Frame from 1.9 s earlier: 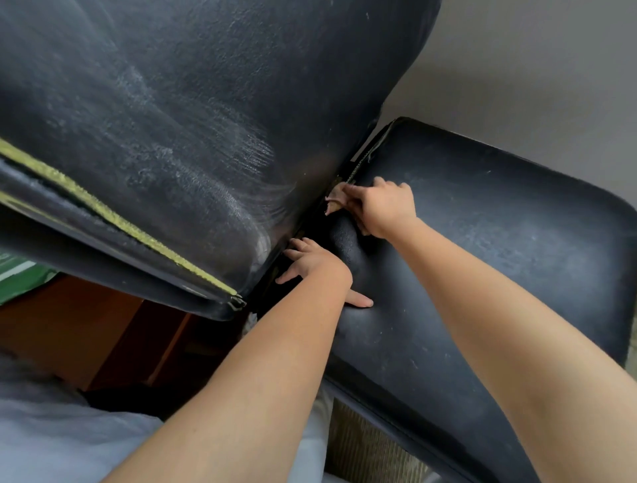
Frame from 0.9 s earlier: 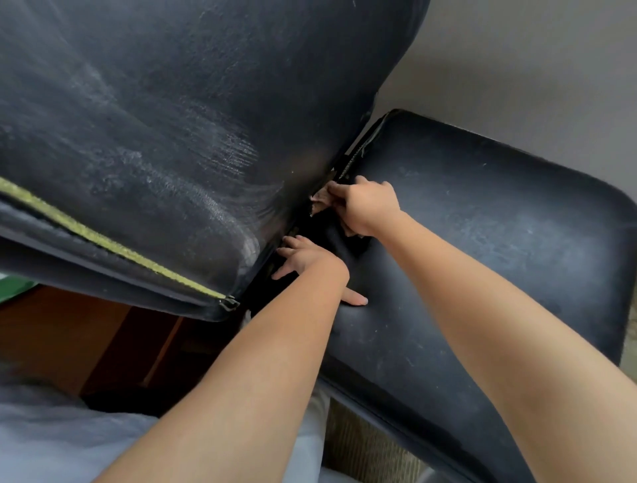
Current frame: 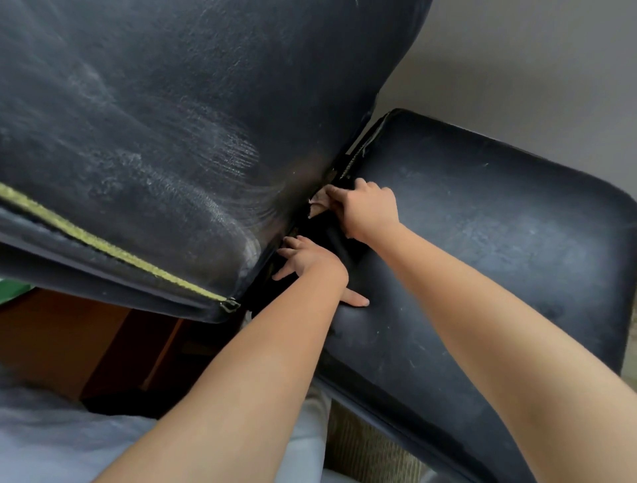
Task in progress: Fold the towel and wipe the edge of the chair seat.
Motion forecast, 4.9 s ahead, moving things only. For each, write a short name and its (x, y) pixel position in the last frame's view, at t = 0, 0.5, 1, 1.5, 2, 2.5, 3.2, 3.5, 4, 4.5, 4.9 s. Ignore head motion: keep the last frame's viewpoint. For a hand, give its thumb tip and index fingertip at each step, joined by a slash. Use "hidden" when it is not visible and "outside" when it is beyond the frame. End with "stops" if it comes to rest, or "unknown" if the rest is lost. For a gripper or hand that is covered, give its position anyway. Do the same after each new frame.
small brown towel: (323, 202) (326, 191) (324, 199) (325, 200) (329, 191) (328, 192) (328, 197) (330, 189) (335, 186) stops
left hand: (367, 301)/(303, 235) (367, 302)/(303, 237) (365, 303)/(301, 234) (370, 301)/(296, 234) (371, 300)/(351, 230) (370, 310)/(350, 232) (382, 289)/(343, 229) (386, 290)/(361, 235) (391, 295)/(362, 235) stops
right hand: (338, 204)/(328, 180) (342, 199)/(334, 176) (339, 210)/(331, 184) (337, 202)/(333, 182) (339, 194)/(333, 171) (341, 199)/(334, 174) (330, 193)/(330, 176) (336, 186)/(333, 169) (342, 189)/(337, 166) (345, 182)/(341, 165) (341, 183)/(337, 168)

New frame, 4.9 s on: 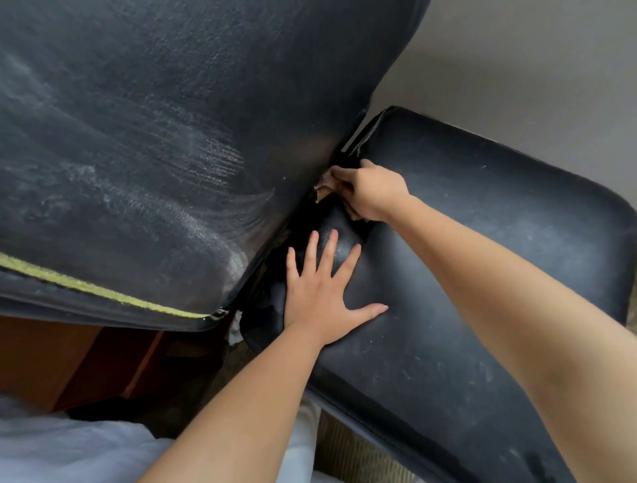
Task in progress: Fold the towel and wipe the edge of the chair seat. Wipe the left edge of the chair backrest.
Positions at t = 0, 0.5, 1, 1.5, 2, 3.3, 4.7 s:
small brown towel: (331, 186) (337, 166) (342, 160) (336, 176) (370, 210) (296, 337) hidden
left hand: (385, 302)/(355, 238) (385, 302)/(356, 238) (383, 301)/(356, 236) (382, 302)/(354, 238) (348, 314)/(334, 251) (162, 474)/(164, 454) unknown
right hand: (335, 183)/(331, 167) (351, 178)/(348, 155) (358, 177)/(353, 148) (348, 186)/(346, 165) (380, 202)/(378, 195) (302, 351)/(317, 287) unknown

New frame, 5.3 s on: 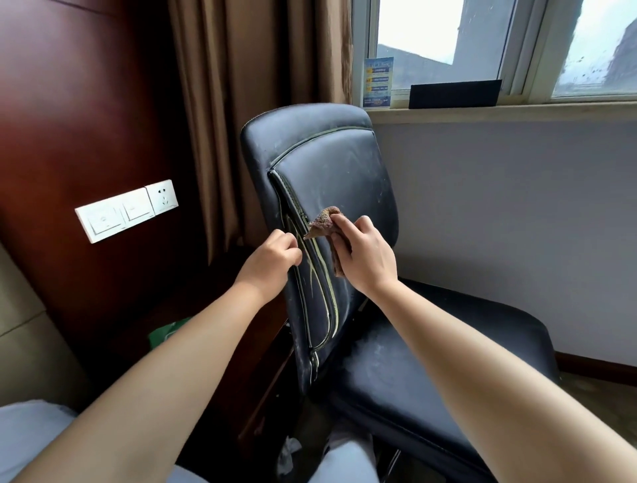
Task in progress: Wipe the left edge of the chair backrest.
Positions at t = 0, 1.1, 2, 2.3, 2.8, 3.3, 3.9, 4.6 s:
small brown towel: (326, 228) (293, 180) (282, 184) (281, 183) (277, 181) (279, 186) (290, 201) (277, 199)
left hand: (271, 263)/(287, 264) (288, 218)/(261, 158) (278, 217)/(259, 154) (273, 223)/(256, 156) (274, 228)/(254, 153) (276, 228)/(257, 156) (279, 230)/(256, 159) (267, 240)/(255, 162)
right hand: (334, 233)/(335, 215) (309, 184)/(298, 168) (293, 186)/(278, 177) (294, 188)/(281, 173) (290, 186)/(280, 173) (290, 185)/(279, 171) (305, 207)/(290, 194) (296, 214)/(279, 195)

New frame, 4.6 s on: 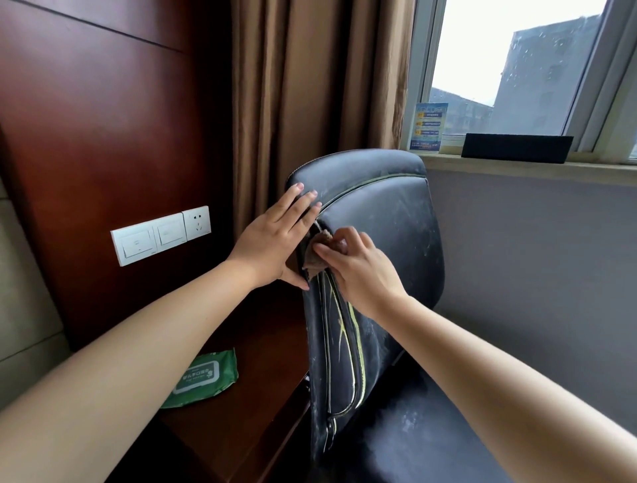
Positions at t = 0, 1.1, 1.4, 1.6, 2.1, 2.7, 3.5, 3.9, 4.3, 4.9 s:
small brown towel: (318, 254) (320, 258) (320, 257) (323, 270) (323, 274) (336, 277) (330, 272) (320, 253) (328, 224) (324, 225)
left hand: (301, 298)/(298, 209) (304, 296)/(300, 210) (303, 294)/(299, 209) (304, 297)/(300, 212) (312, 293)/(304, 208) (323, 296)/(313, 210) (301, 295)/(302, 203) (300, 292)/(298, 199) (288, 279)/(302, 200) (279, 224)/(306, 204)
right hand: (337, 272)/(321, 250) (344, 272)/(326, 248) (343, 276)/(327, 251) (342, 291)/(326, 265) (342, 285)/(330, 270) (343, 283)/(341, 264) (337, 272)/(333, 258) (329, 254)/(326, 240) (332, 214)/(324, 196) (331, 213)/(311, 198)

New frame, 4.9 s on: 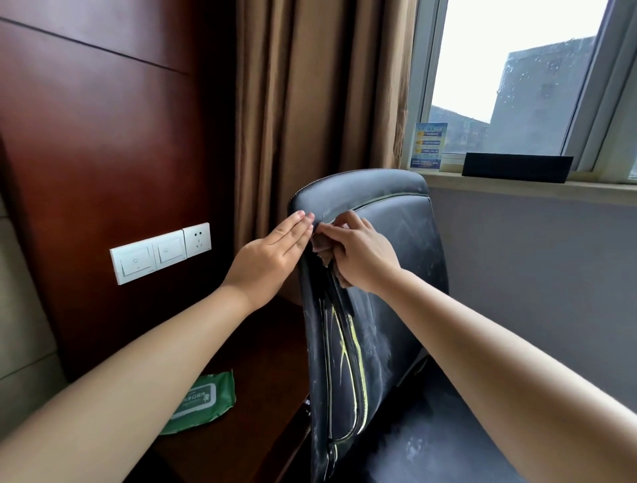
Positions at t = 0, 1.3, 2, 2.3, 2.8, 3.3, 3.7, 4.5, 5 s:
small brown towel: (326, 247) (337, 242) (335, 243) (329, 253) (344, 238) (337, 237) (340, 273) (344, 313) (345, 317)
left hand: (281, 246)/(308, 226) (325, 271)/(329, 194) (327, 274)/(328, 194) (328, 274)/(330, 195) (328, 276)/(313, 211) (327, 272)/(328, 202) (327, 280)/(333, 218) (282, 304)/(314, 243) (304, 310)/(338, 242)
right hand: (333, 236)/(313, 219) (346, 236)/(331, 217) (345, 231)/(325, 215) (336, 243)/(316, 223) (351, 230)/(335, 211) (346, 227)/(328, 204) (348, 269)/(331, 246) (353, 308)/(338, 283) (354, 317)/(342, 287)

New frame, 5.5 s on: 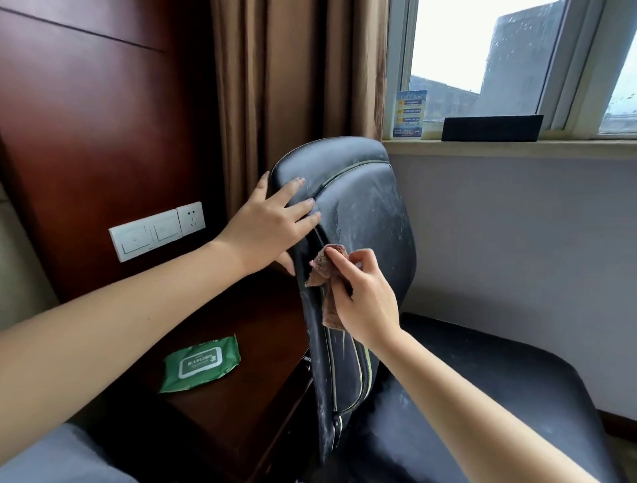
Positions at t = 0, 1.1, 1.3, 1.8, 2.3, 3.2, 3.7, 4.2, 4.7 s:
small brown towel: (327, 275) (319, 315) (314, 283) (308, 275) (306, 277) (308, 303) (308, 312) (309, 304) (311, 322)
left hand: (274, 279)/(298, 215) (309, 252)/(310, 213) (307, 241)/(312, 213) (304, 228)/(311, 209) (303, 225)/(310, 206) stops
right hand: (336, 274)/(328, 249) (333, 336)/(325, 304) (329, 301)/(324, 271) (325, 291)/(317, 264) (325, 292)/(317, 265) (326, 317)/(320, 289) (325, 326)/(321, 303) (327, 315)/(321, 301) (330, 337)/(326, 324)

